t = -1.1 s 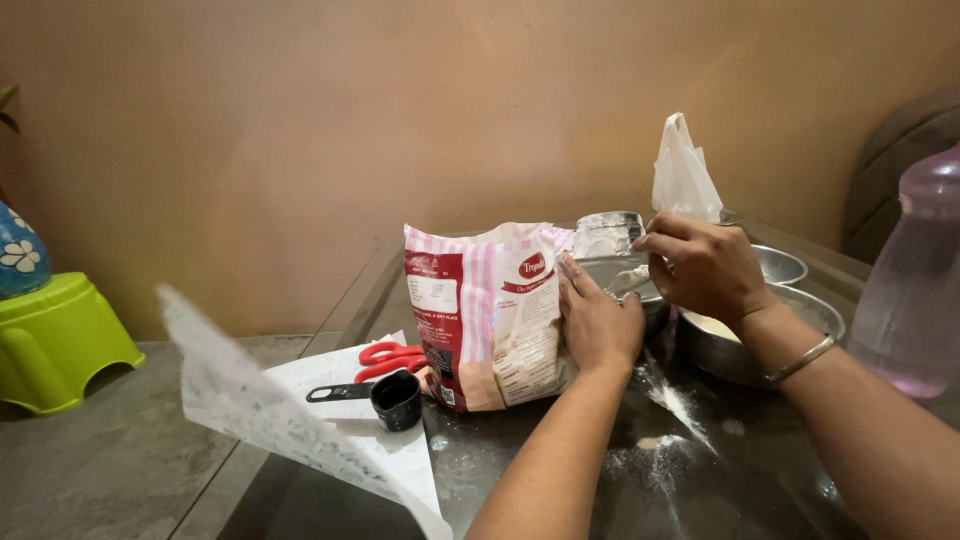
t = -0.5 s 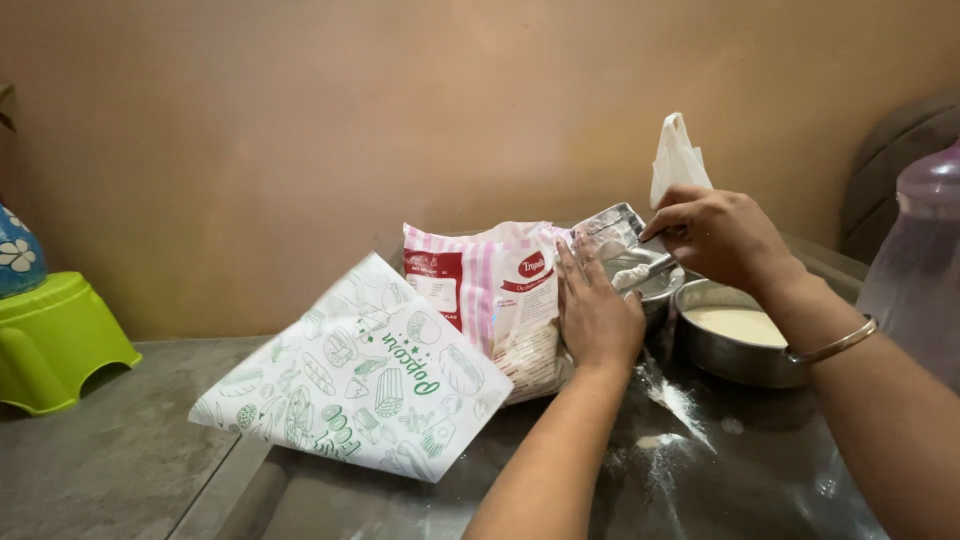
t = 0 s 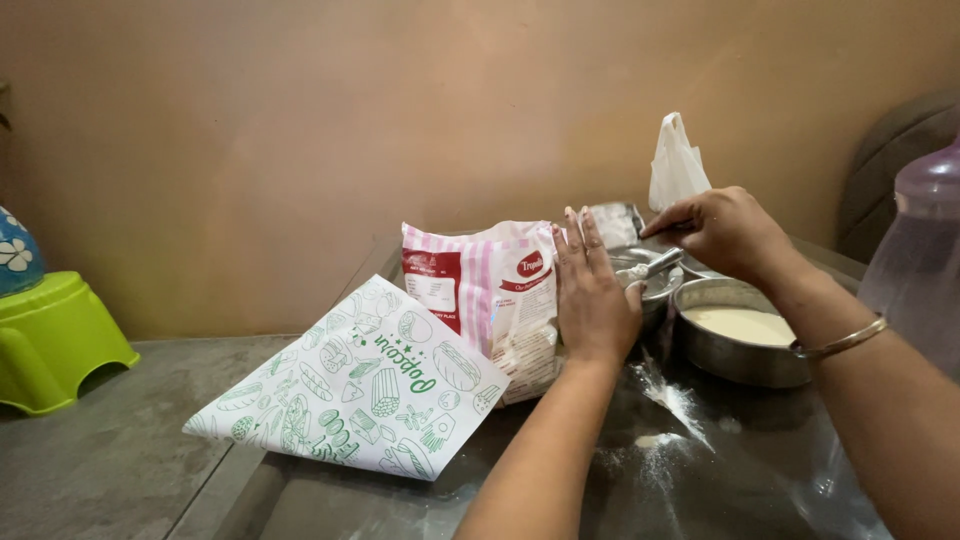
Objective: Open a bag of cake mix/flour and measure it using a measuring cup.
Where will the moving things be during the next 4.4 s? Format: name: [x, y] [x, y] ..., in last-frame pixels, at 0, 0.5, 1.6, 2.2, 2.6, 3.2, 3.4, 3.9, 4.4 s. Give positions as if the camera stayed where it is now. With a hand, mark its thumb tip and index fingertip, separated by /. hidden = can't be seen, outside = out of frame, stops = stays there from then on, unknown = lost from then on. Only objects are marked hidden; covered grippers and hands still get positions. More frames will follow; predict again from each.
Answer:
flour-dusted measuring cup with black handle: [615, 226] [609, 252] [620, 268] [614, 226] [618, 227] [617, 212] [627, 217] [628, 210] [605, 183]
left hand: [641, 282]/[578, 214] [619, 284]/[569, 236] [624, 290]/[564, 239] [610, 284]/[566, 238] [607, 281]/[603, 248] [612, 276]/[614, 265] [626, 275]/[616, 275] [573, 219]/[565, 192] [509, 228]/[493, 237]
right hand: [669, 236]/[650, 219] [660, 266]/[641, 255] [685, 270]/[657, 255] [675, 241]/[657, 225] [672, 234]/[660, 219] [675, 220]/[662, 205] [681, 221]/[665, 206] [691, 192]/[681, 179] [701, 154]/[684, 153]

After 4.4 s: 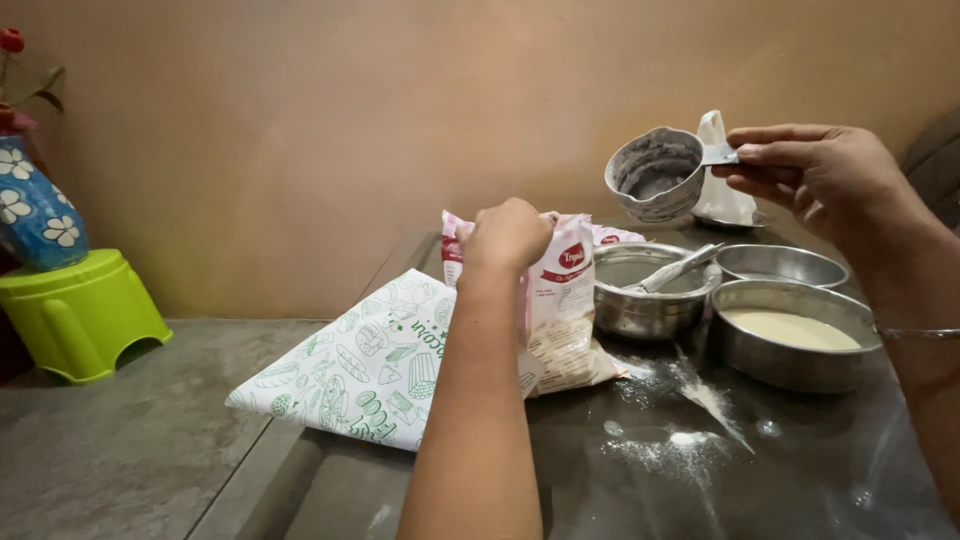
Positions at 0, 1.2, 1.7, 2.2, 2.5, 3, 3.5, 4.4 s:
flour-dusted measuring cup with black handle: [655, 174] [510, 215] [517, 233] [523, 252] [526, 263] stops
pink and white cake mix bag: [535, 303] [540, 314] [543, 323] [518, 306] [518, 306] [518, 306] [526, 312] [512, 320]
left hand: [549, 219]/[531, 228] [539, 265]/[529, 243] [540, 248]/[531, 234] [610, 195]/[608, 193] [659, 223]/[662, 224] [482, 186]/[441, 213] [480, 222]/[479, 235] [464, 149]/[460, 195]
right hand: [757, 147]/[738, 146] [584, 185]/[566, 174] [547, 233]/[535, 219] [662, 258]/[644, 237] [680, 321]/[672, 295] [583, 331]/[593, 282] [575, 331]/[596, 309] [684, 349]/[692, 324]

